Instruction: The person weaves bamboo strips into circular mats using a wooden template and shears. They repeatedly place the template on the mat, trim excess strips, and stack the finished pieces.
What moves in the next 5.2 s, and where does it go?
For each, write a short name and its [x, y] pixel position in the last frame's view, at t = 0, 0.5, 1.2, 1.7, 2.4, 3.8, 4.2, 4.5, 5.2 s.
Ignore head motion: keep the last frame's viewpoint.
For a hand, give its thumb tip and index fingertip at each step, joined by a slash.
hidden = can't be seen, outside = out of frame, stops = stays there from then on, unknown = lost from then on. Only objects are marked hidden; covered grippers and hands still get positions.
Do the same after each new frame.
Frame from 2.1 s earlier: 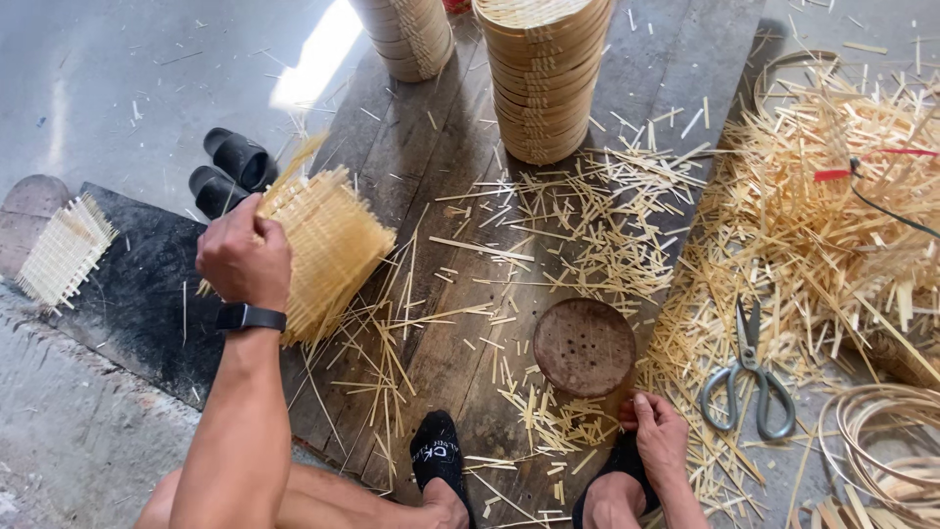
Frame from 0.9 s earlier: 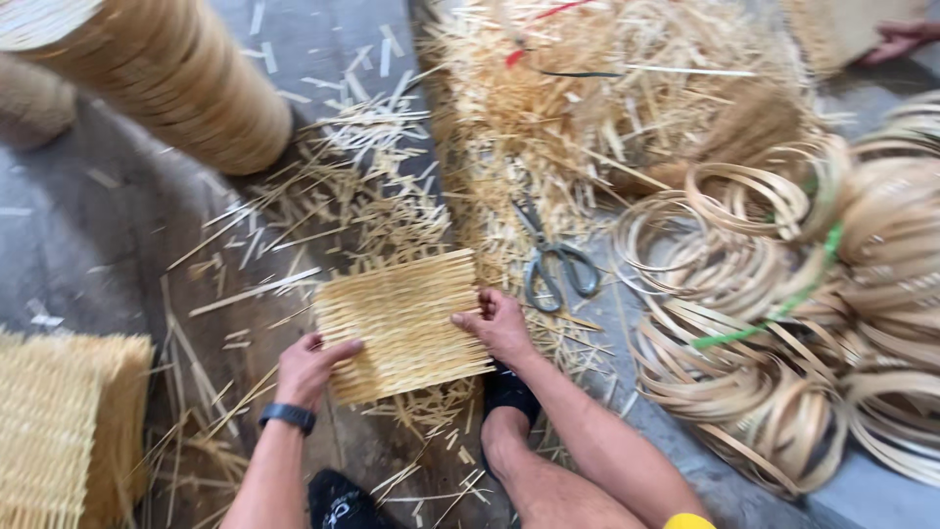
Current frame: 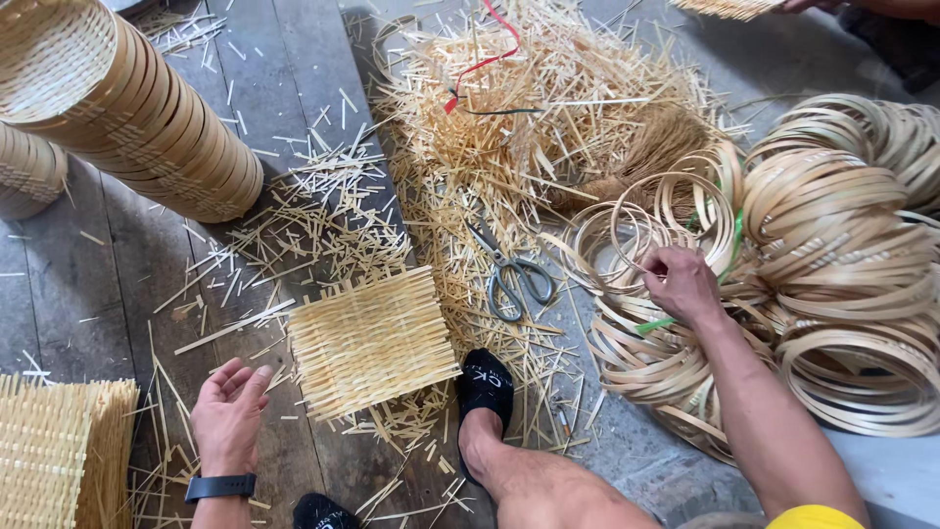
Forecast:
thin bamboo ring: [673, 235] [729, 259] [566, 358] outside [350, 415] [382, 345] stops
thin bamboo ring: hidden [708, 215] [704, 342] [722, 343] stops
left hand: [266, 371]/[240, 364] [269, 370]/[244, 354] [433, 434]/[410, 386] [298, 362]/[344, 448] [234, 385]/[264, 398] [335, 356]/[328, 348] [338, 354]/[331, 348] [341, 359]/[332, 353] [338, 353]/[330, 346]
right hand: [647, 272]/[647, 270] [718, 278]/[722, 276] [639, 368]/[636, 345] [351, 467]/[343, 461] [423, 327]/[395, 351] [423, 322]/[423, 311] [426, 322]/[427, 312] [428, 324]/[430, 314] [416, 315]/[417, 307]

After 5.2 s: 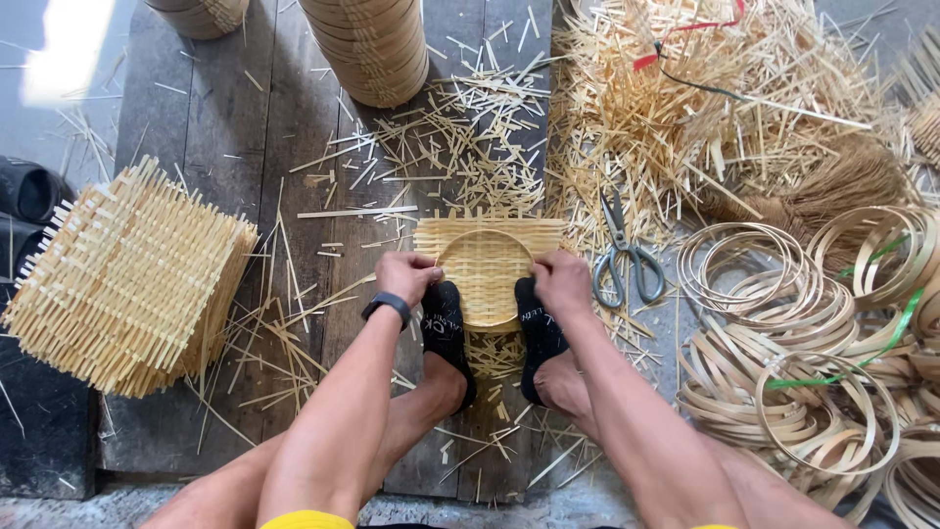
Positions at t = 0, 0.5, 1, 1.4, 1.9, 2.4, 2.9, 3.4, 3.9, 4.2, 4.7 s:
woven bamboo mat: [486, 275] [502, 245] [493, 246] [492, 251] [493, 266] [504, 300] [499, 297] [510, 286] [514, 282] stops
thin bamboo ring: [485, 279] [498, 264] [493, 269] [490, 273] [490, 282] [494, 296] [486, 305] [501, 299] stops
round wooden template: hidden hidden hidden hidden hidden [498, 283] [488, 304] [502, 299] stops
metal shears: [621, 248] [621, 248] [621, 248] [621, 248] [621, 248] [621, 248] [614, 272] [627, 297] [568, 302] [573, 292] [557, 290]
left hand: [440, 271]/[433, 261] [481, 226]/[483, 221] [483, 219]/[481, 217] [481, 219]/[478, 229] [483, 223]/[477, 232] [487, 316]/[497, 314] [519, 324]/[450, 282] [514, 330]/[489, 260] [526, 330]/[498, 270] [520, 330]/[505, 265] [527, 328]/[518, 263]
right hand: [532, 265]/[533, 257] [470, 296]/[466, 263] [497, 219]/[494, 212] [498, 217]/[495, 217] [509, 220]/[505, 238] [688, 279]/[699, 272] [616, 321]/[638, 297] [616, 337]/[632, 331] [584, 318]/[602, 307] [583, 308]/[605, 293] [578, 304]/[595, 285]

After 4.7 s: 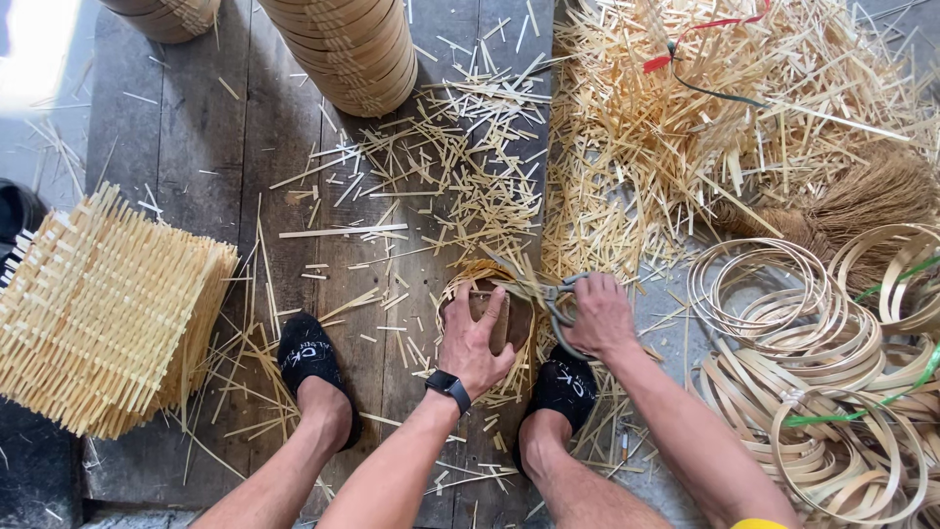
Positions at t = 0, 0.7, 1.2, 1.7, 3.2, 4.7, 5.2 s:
woven bamboo mat: [486, 310] [487, 324] [483, 326] [487, 326] [486, 325] [496, 323] [493, 330]
metal shears: [549, 295] [563, 304] [563, 304] [561, 305] [547, 300] [640, 279] [640, 279]
left hand: [509, 346]/[499, 281] [489, 356]/[493, 294] [511, 354]/[484, 289] [507, 360]/[503, 295] [487, 364]/[511, 304] [500, 282]/[486, 275] [456, 318]/[447, 311]
right hand: [570, 314]/[588, 294] [593, 314]/[604, 311] [587, 316]/[599, 303] [582, 315]/[600, 308] [570, 321]/[585, 300] [529, 314]/[533, 317] [527, 334]/[540, 334]

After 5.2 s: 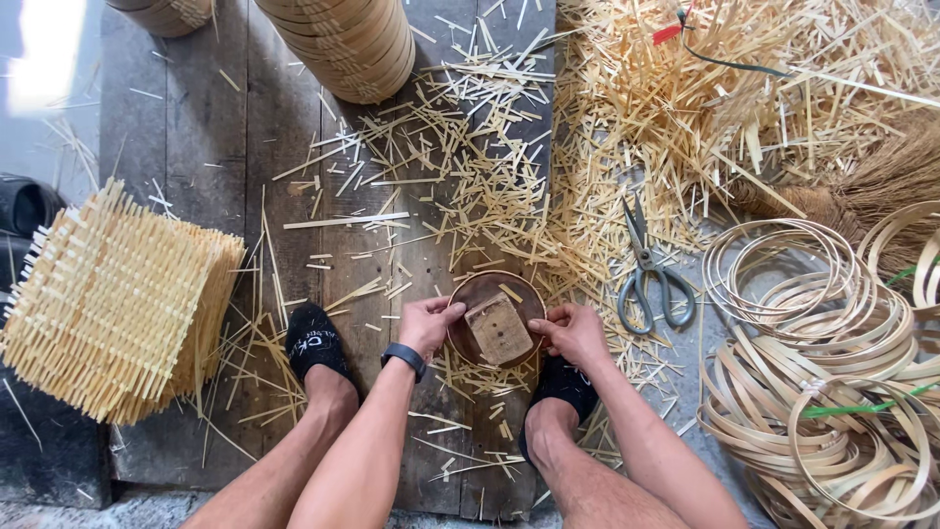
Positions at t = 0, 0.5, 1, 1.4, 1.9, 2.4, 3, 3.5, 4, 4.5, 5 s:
woven bamboo mat: [496, 319] [492, 314] [492, 311] [489, 309] [499, 297] [451, 303] [475, 261] outside outside outside outside
thin bamboo ring: [496, 319] [492, 314] [492, 311] [489, 309] [499, 297] [451, 303] [475, 261] outside outside outside outside
round wooden template: [496, 322] [491, 313] [492, 312] [492, 310] [510, 310] [603, 296] [637, 315] [634, 309] [633, 312] [626, 310] [626, 310]
stack of round bamboo trays: [344, 44] [344, 44] [344, 44] [344, 44] [344, 44] [344, 44] [344, 44] [344, 44] [344, 44] [344, 44] outside
left hand: [460, 307]/[451, 300] [454, 325]/[458, 319] [466, 337]/[469, 332] [460, 331]/[454, 311] [478, 296]/[483, 281] [404, 265]/[405, 302] [457, 319]/[475, 300] outside outside outside outside
right hand: [531, 322]/[545, 322] [534, 329]/[532, 327] [530, 328]/[531, 334] [535, 321]/[537, 322] [499, 330]/[530, 303] [603, 306]/[632, 283] [615, 319]/[671, 296] [614, 321]/[669, 297] [613, 326]/[667, 300] [542, 134]/[553, 83] outside

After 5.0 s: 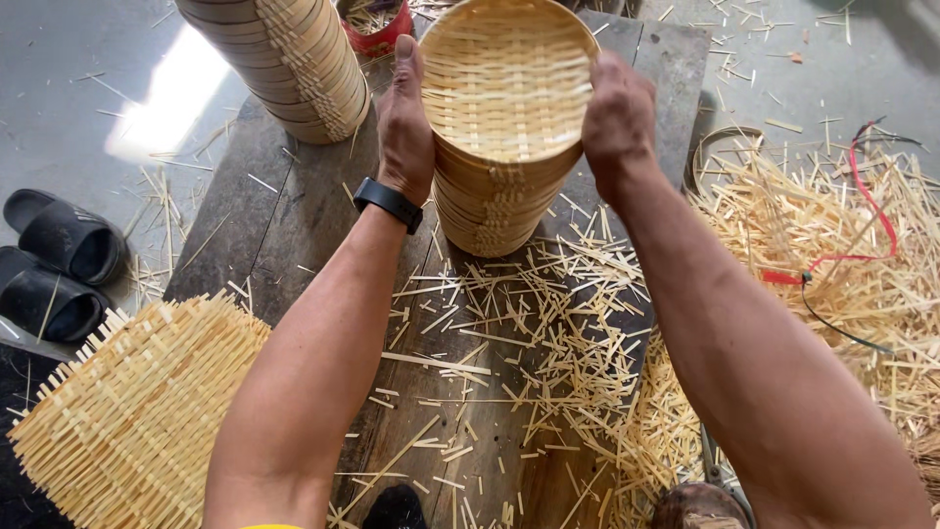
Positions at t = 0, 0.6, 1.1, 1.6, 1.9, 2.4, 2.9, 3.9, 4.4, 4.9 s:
woven bamboo mat: [507, 79] [510, 87] [500, 87] [455, 50] outside outside hidden hidden hidden hidden
thin bamboo ring: [507, 79] [510, 87] [500, 87] [455, 50] outside hidden hidden hidden hidden hidden
stack of round bamboo trays: [501, 147] [504, 145] [497, 141] [465, 99] [418, 47] [403, 21] [410, 23] [455, 80] stops
left hand: [396, 53]/[426, 39] [385, 112]/[393, 84] [523, 260]/[431, 208] [508, 206]/[420, 170] [476, 159]/[391, 120] [461, 120]/[371, 90] [463, 146]/[377, 112] [454, 473]/[450, 408] outside/[256, 491] outside
right hand: [605, 56]/[575, 83] [616, 80]/[570, 95] [593, 236]/[601, 219] [560, 292]/[580, 252] [559, 292]/[580, 252] [559, 293]/[578, 252] [565, 293]/[585, 251] outside outside outside

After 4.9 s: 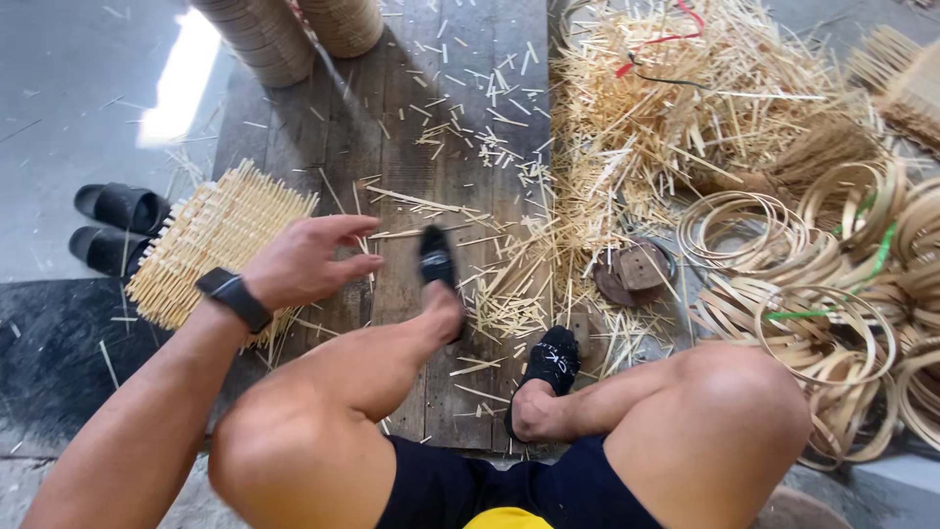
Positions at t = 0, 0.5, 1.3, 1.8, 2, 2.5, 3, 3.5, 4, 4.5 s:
round wooden template: [633, 272] [633, 272] [629, 271] [633, 202] [569, 220] [504, 240] [496, 221] [496, 221] hidden hidden
woven bamboo mat: [217, 242] [217, 242] [217, 242] [217, 242] [217, 242] [217, 242] [215, 243] [455, 200] [505, 262] [503, 260]
left hand: [374, 265]/[370, 223] [410, 291]/[419, 248] [440, 270]/[448, 247] [536, 243]/[523, 232] [525, 226]/[526, 235] [469, 254]/[460, 251] [285, 258]/[227, 210] [440, 235]/[458, 207] [467, 255]/[445, 246] [467, 253]/[455, 246]
right hand: [537, 353]/[542, 345] [557, 349]/[564, 342] [640, 272]/[667, 245] [657, 200]/[629, 207] [605, 216]/[566, 219] [645, 200]/[636, 197] [542, 301]/[545, 292] [575, 227]/[545, 237] [539, 250]/[540, 243] [541, 248]/[542, 242]

